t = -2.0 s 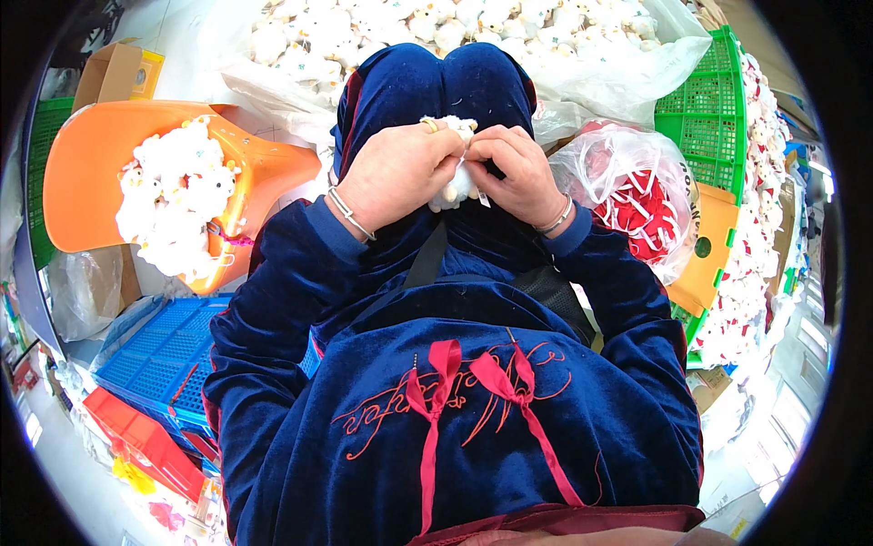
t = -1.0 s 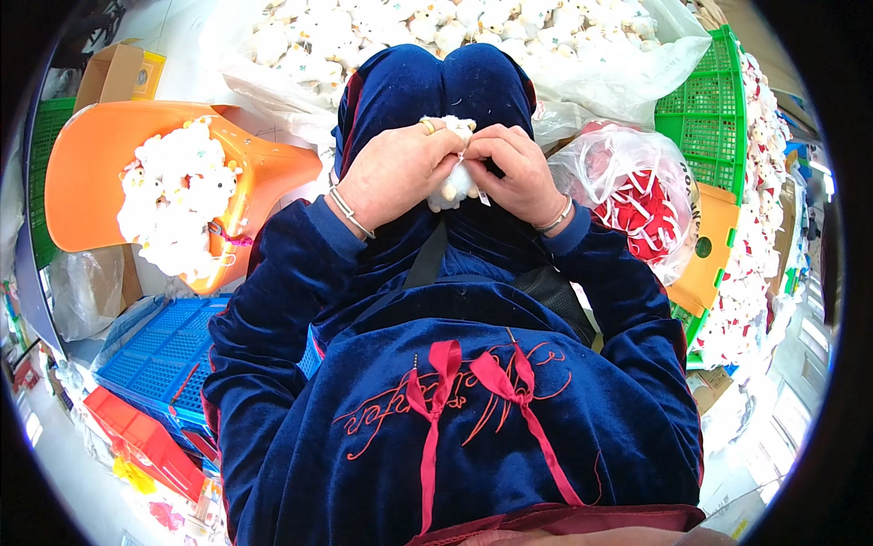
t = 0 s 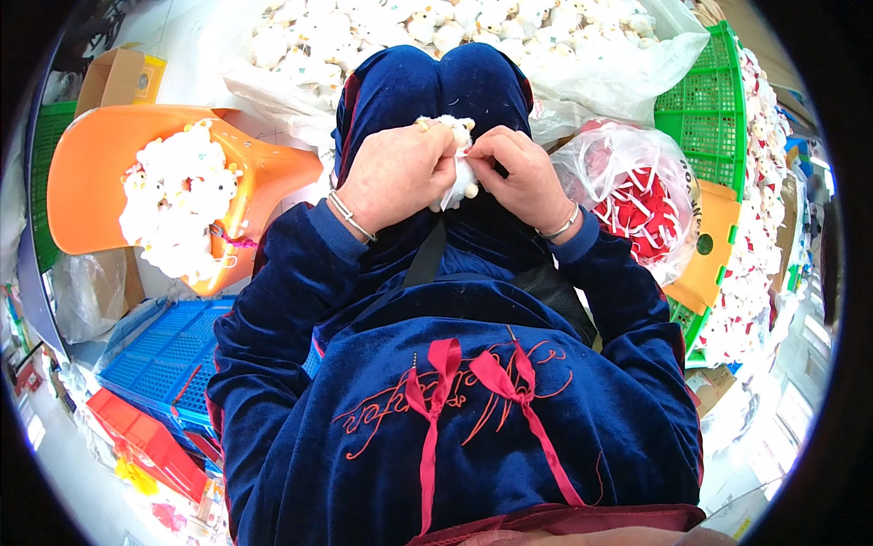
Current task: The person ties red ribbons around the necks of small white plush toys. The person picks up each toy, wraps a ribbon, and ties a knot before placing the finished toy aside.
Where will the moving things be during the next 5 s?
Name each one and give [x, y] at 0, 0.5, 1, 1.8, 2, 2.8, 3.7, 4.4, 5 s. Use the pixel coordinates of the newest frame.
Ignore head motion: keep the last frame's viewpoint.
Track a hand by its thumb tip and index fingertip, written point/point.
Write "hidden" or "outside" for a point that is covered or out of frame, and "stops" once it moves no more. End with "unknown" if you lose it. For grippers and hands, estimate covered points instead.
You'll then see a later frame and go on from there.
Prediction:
right hand: [473, 164]/[475, 156] [469, 165]/[479, 160] [462, 163]/[469, 157] [467, 166]/[468, 160] [467, 166]/[470, 159] [459, 166]/[466, 159] [478, 168]/[482, 165] [478, 175]/[488, 176] [477, 147]/[480, 145]

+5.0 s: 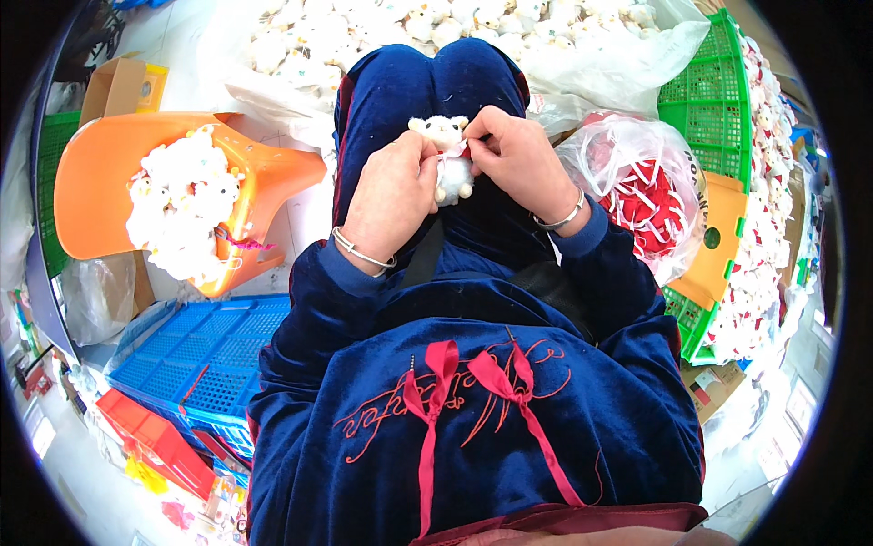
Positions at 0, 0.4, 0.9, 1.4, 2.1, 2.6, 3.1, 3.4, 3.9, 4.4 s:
red bib with white ribbon: [456, 149] [456, 153] [450, 156] [447, 154] [442, 162] stops
left hand: [435, 162]/[429, 162] [439, 162]/[432, 163] [437, 163]/[430, 164] [425, 155]/[427, 158] [438, 175]/[438, 189] [433, 174]/[425, 171] [437, 157]/[437, 166] stops
right hand: [473, 143]/[477, 141] [474, 145]/[476, 140] [462, 157]/[468, 161] [481, 167]/[483, 169] [466, 160]/[469, 165] [461, 162]/[463, 162] [462, 160]/[469, 168] [460, 156]/[465, 167] [459, 155]/[469, 168] [476, 142]/[464, 159]

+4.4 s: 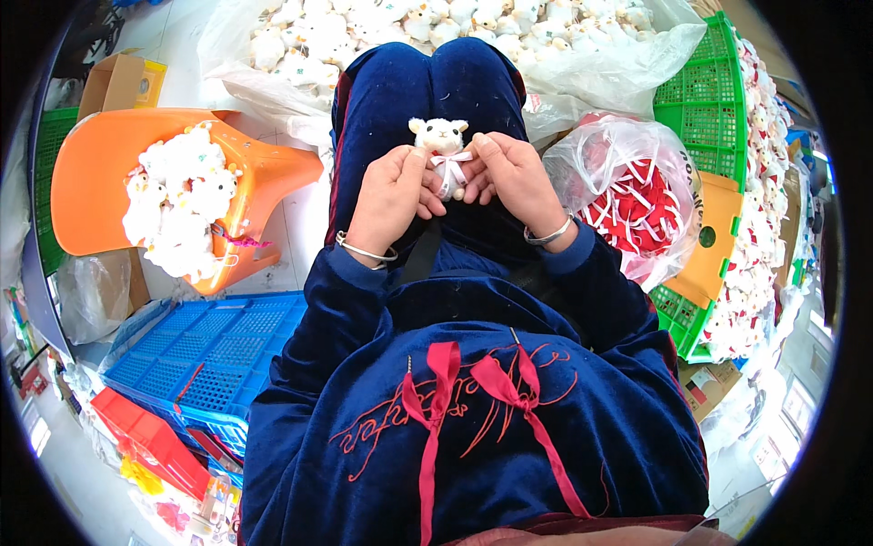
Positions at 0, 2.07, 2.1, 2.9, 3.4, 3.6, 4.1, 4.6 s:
left hand: [425, 150]/[436, 165] [429, 147]/[424, 155] [430, 145]/[425, 152] [402, 143]/[401, 152] [429, 168]/[439, 199] [428, 200]/[405, 225] [413, 185]/[412, 148] [394, 158]/[404, 150]
right hand: [473, 140]/[462, 157] [448, 151]/[448, 144] [447, 151]/[447, 143] [483, 134]/[475, 128] [461, 145]/[465, 147] [473, 138]/[472, 139] [434, 165]/[451, 130] [733, 222]/[721, 208]

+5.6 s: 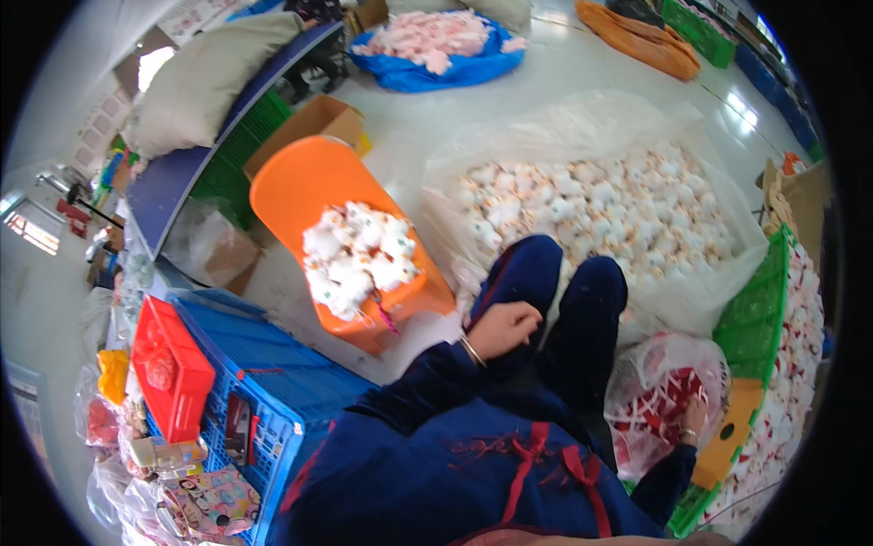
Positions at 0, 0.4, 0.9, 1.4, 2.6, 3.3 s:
red bib with white ribbon: hidden [724, 410] [566, 334] [525, 328] [568, 304] [556, 233]
red bib with white ribbon: hidden [726, 409] [577, 305] [573, 326] [548, 365] [548, 365]
left hand: [535, 320]/[540, 320] [492, 302]/[499, 300] [540, 361]/[554, 283] [529, 323]/[536, 325] [552, 301]/[545, 296] [262, 353]/[244, 343]
right hand: [693, 394]/[688, 401] [764, 393]/[751, 397] [643, 279]/[621, 311] [639, 282]/[626, 298] [580, 303]/[586, 311] [563, 232]/[566, 244]

